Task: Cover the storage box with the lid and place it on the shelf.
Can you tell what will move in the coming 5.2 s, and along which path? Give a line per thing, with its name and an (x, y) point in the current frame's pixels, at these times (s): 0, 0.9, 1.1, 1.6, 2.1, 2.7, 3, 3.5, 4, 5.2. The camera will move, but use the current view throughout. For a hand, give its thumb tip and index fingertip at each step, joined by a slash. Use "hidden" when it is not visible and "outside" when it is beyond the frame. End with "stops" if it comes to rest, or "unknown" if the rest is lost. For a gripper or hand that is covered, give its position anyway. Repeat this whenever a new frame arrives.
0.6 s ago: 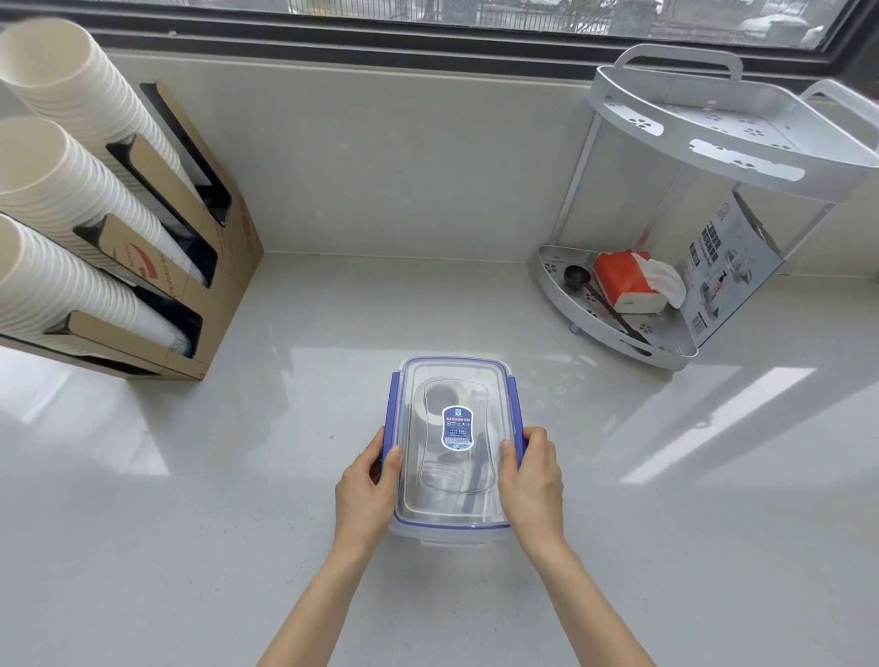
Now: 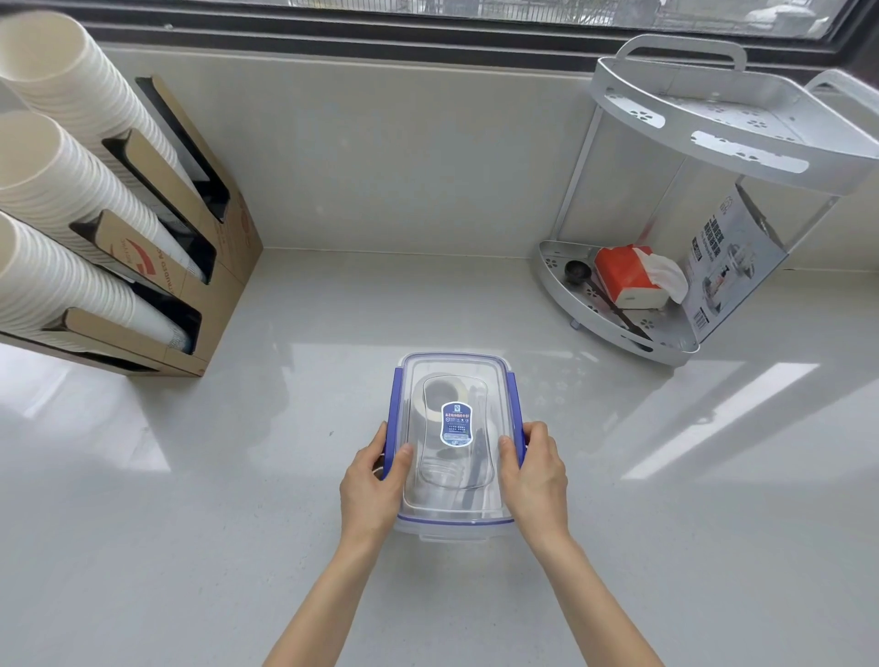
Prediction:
clear plastic storage box with blue-clip lid: (455, 444) (455, 444) (456, 450) (479, 392) (570, 225) outside outside (774, 35) (756, 54) (765, 61)
left hand: (408, 441)/(390, 416) (411, 441)/(389, 416) (414, 451)/(401, 435) (433, 388)/(413, 375) (506, 220)/(477, 215) outside outside (776, 16)/(767, 21) (764, 18)/(751, 33) (737, 69)/(743, 69)
right hand: (506, 433)/(515, 431) (500, 452)/(518, 436) (504, 457)/(513, 453) (537, 386)/(531, 400) (654, 206)/(635, 222) outside outside outside outside/(825, 12) outside/(821, 9)

